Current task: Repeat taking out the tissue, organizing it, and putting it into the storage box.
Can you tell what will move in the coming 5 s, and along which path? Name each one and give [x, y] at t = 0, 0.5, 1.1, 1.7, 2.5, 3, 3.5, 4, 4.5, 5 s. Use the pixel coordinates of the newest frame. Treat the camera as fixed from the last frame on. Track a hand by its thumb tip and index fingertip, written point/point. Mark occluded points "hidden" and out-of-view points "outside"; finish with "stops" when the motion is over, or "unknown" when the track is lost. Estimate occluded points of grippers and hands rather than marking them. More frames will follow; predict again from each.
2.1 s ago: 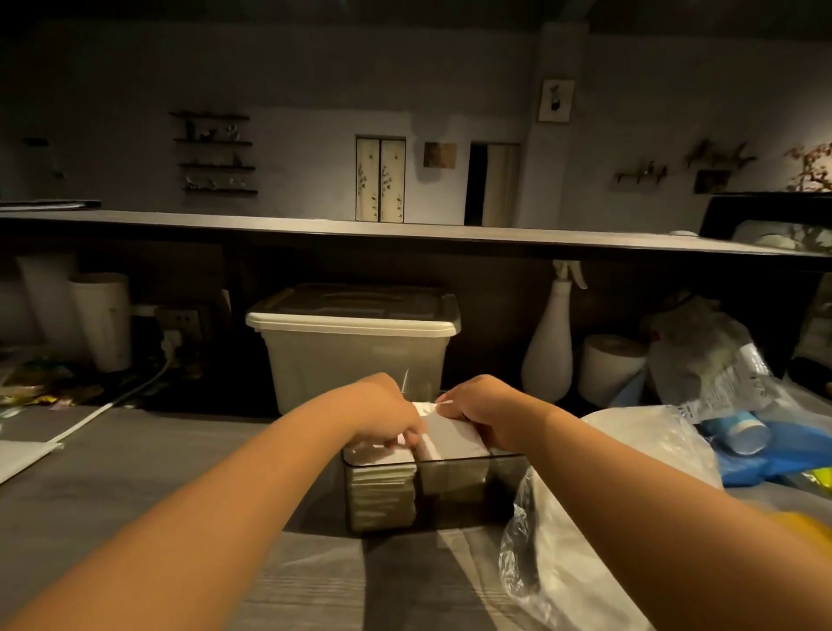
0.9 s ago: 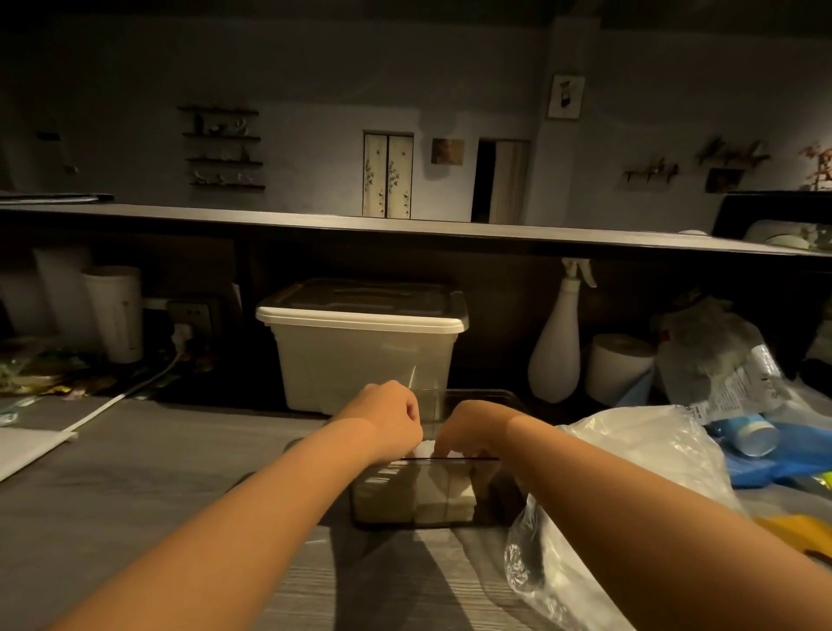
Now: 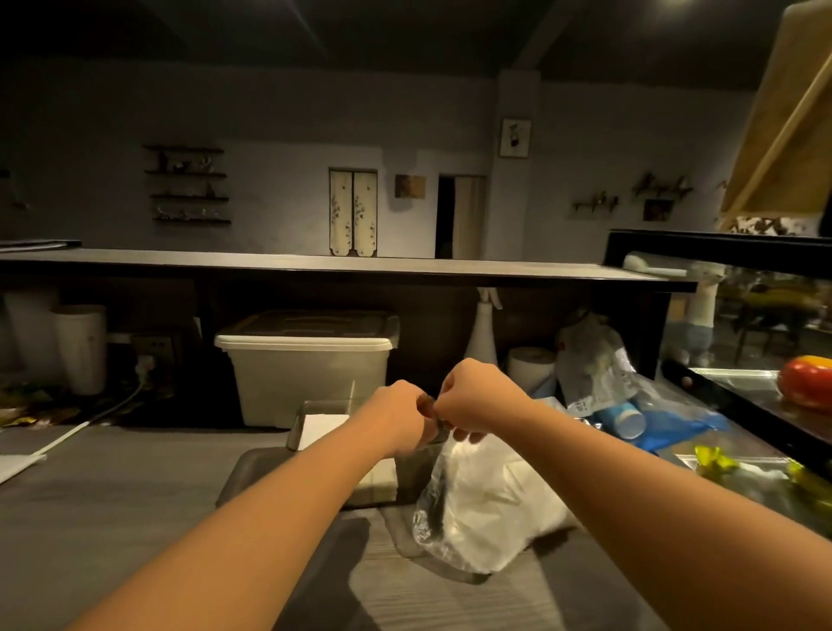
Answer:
bunch of white folded tissues: hidden hidden hidden hidden [494, 462] [494, 462] [495, 454] [498, 456] [493, 450] [501, 418]
left hand: [433, 422]/[435, 421] [491, 492]/[507, 464] [458, 496]/[471, 421] [455, 505]/[471, 431] [464, 474]/[483, 410] [468, 476]/[488, 414] [466, 478]/[484, 419] [475, 483]/[485, 426] [481, 457]/[471, 424] [469, 435]/[460, 419]
right hand: [432, 404]/[441, 416] [501, 446]/[498, 457] [499, 508]/[469, 450] [485, 477]/[467, 448] [495, 476]/[483, 426] [504, 466]/[486, 433] [525, 457]/[489, 433] [513, 459]/[484, 430] [509, 446]/[494, 439] [508, 417]/[505, 413]

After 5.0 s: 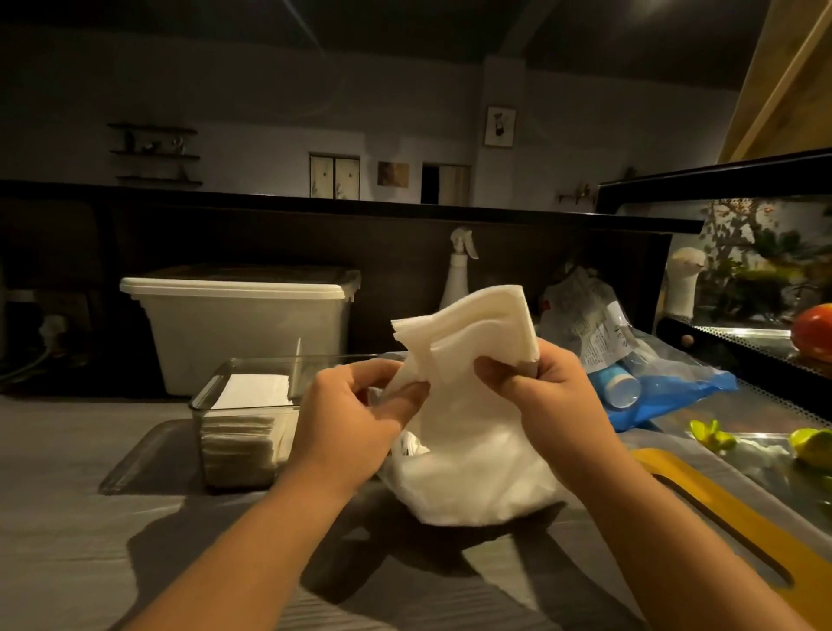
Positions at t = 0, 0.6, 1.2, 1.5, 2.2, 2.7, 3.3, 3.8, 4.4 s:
bunch of white folded tissues: [465, 358] [397, 397] [383, 410] [383, 411] [357, 411] [360, 410] [363, 409] [365, 414] [362, 405]
left hand: [424, 382]/[414, 364] [359, 375]/[397, 375] [380, 413]/[391, 381] [385, 424]/[393, 380] [372, 416]/[371, 375] [368, 394]/[376, 374] [354, 379]/[376, 373] [375, 410]/[375, 376] [342, 377]/[360, 369]
right hand: [475, 355]/[470, 347] [414, 366]/[423, 358] [404, 376]/[407, 363] [411, 372]/[412, 361] [385, 385]/[403, 365] [409, 381]/[406, 379] [406, 372]/[409, 371] [394, 378]/[406, 360] [419, 372]/[423, 363]

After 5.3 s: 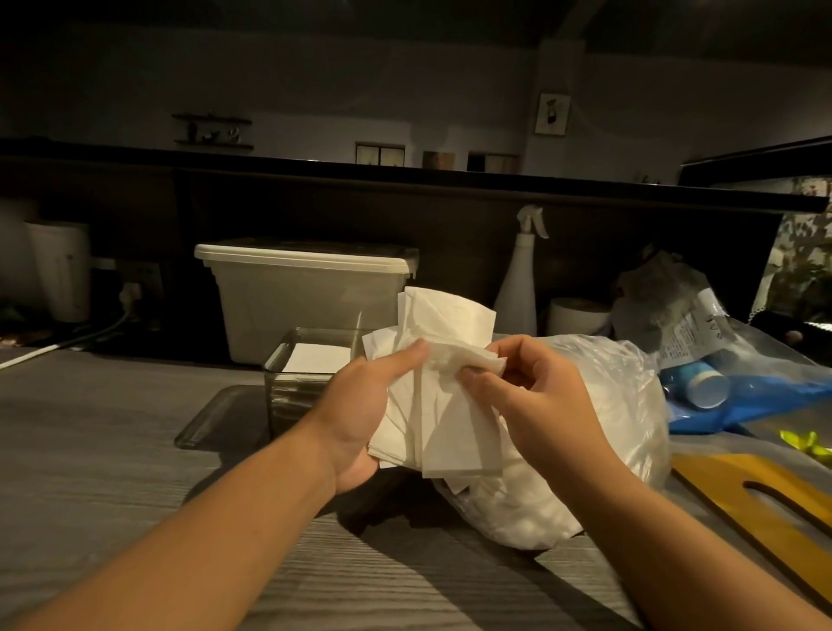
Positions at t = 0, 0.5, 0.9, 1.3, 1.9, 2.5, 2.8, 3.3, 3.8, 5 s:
left hand: [431, 344]/[451, 345] [408, 327]/[422, 335] [417, 343]/[443, 352] [420, 340]/[435, 348] [398, 331]/[421, 336] [414, 338]/[445, 358] [424, 338]/[465, 362] [424, 338]/[460, 362] [404, 331]/[434, 344] [438, 367]/[446, 368]
right hand: [463, 361]/[473, 357] [508, 346]/[509, 340] [446, 383]/[449, 369] [432, 390]/[455, 348] [475, 368]/[482, 357] [427, 400]/[433, 382] [429, 398]/[434, 365] [425, 402]/[431, 376] [468, 368]/[476, 357] [473, 381]/[484, 345]

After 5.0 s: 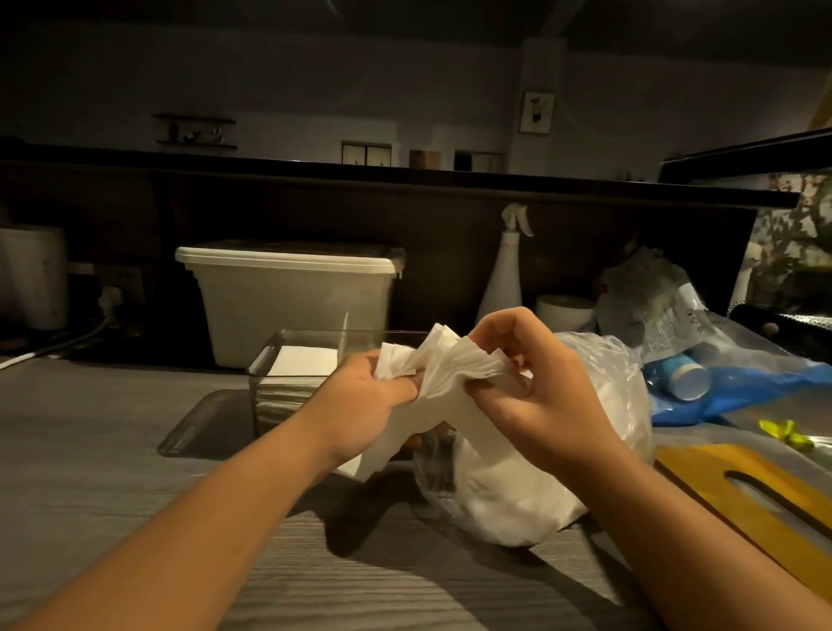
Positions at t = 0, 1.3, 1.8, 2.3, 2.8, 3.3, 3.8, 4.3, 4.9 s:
bunch of white folded tissues: [432, 390] [384, 384] [397, 386] [410, 388] [417, 374] [421, 373] [432, 382] [421, 386] [419, 385]
left hand: [424, 366]/[432, 368] [368, 325]/[407, 290] [421, 370]/[412, 291] [389, 326]/[438, 324] [362, 316]/[403, 311] [338, 305]/[371, 297] [379, 335]/[426, 336] [385, 325]/[424, 331] [407, 316]/[442, 332]
right hand: [459, 380]/[468, 344] [394, 370]/[389, 346] [404, 368]/[420, 337] [423, 369]/[434, 341] [444, 363]/[458, 341] [452, 364]/[451, 334] [450, 357]/[450, 332] [438, 367]/[444, 345] [426, 363]/[437, 339]

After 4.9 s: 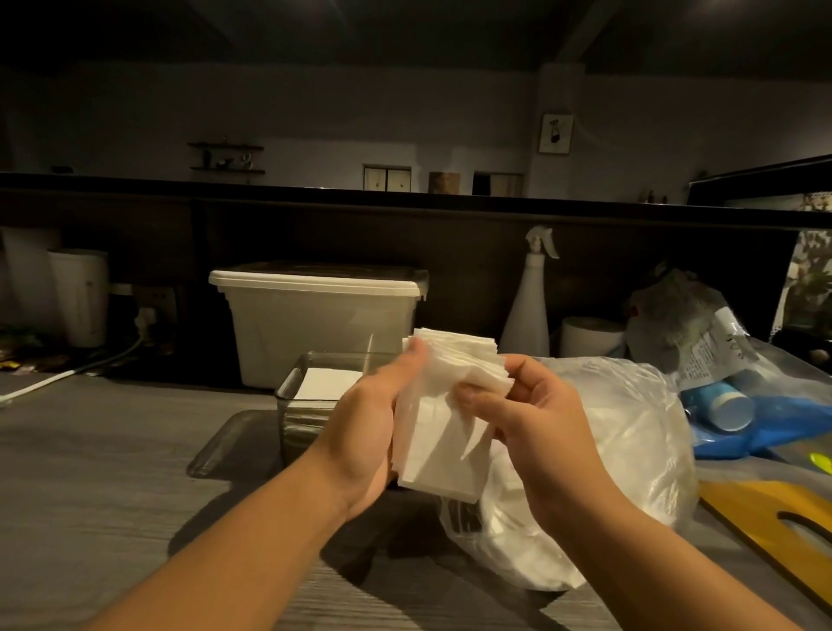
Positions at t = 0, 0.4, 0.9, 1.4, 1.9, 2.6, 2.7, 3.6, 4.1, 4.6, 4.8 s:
bunch of white folded tissues: [449, 414] [440, 427] [394, 433] [345, 486] [352, 498] [361, 500] [364, 498] stops
left hand: [437, 344]/[472, 359] [446, 430]/[451, 339] [371, 418]/[355, 364] [336, 504]/[338, 427] [321, 524]/[333, 432] [348, 515]/[348, 425] [349, 509]/[347, 421] [339, 517]/[356, 432] [331, 508]/[337, 433] [318, 520]/[318, 437] [320, 518]/[324, 450]
right hand: [455, 391]/[466, 365] [444, 409]/[476, 335] [408, 449]/[420, 400] [366, 502]/[374, 443] [373, 554]/[371, 444] [365, 538]/[376, 423] [371, 530]/[376, 422] [380, 520]/[392, 451] [399, 518]/[402, 442] [419, 515]/[409, 478] [410, 515]/[405, 475]

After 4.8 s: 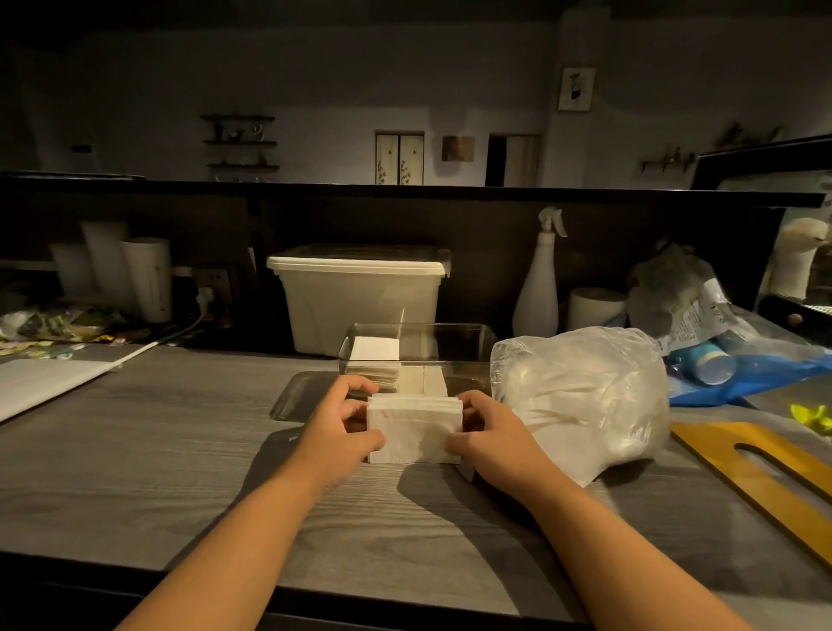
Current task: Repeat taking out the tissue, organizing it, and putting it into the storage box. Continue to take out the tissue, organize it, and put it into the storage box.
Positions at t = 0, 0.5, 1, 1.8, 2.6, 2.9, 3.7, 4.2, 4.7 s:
bunch of white folded tissues: [415, 428] [417, 418] [421, 317] [428, 344] [422, 373] [423, 377] [416, 388] [416, 375] [416, 375]
left hand: [379, 444]/[380, 396] [382, 425]/[382, 396] [392, 330]/[384, 311] [419, 334]/[413, 332] [414, 338]/[408, 345] [415, 340]/[412, 344] [390, 329]/[397, 343] [433, 314]/[438, 324] [533, 395]/[551, 382]
right hand: [446, 441]/[441, 413] [450, 422]/[445, 406] [450, 325]/[457, 298] [436, 332]/[441, 329] [427, 362]/[432, 359] [424, 357]/[441, 359] [404, 368]/[405, 371] [470, 317]/[452, 329] [557, 372]/[545, 375]

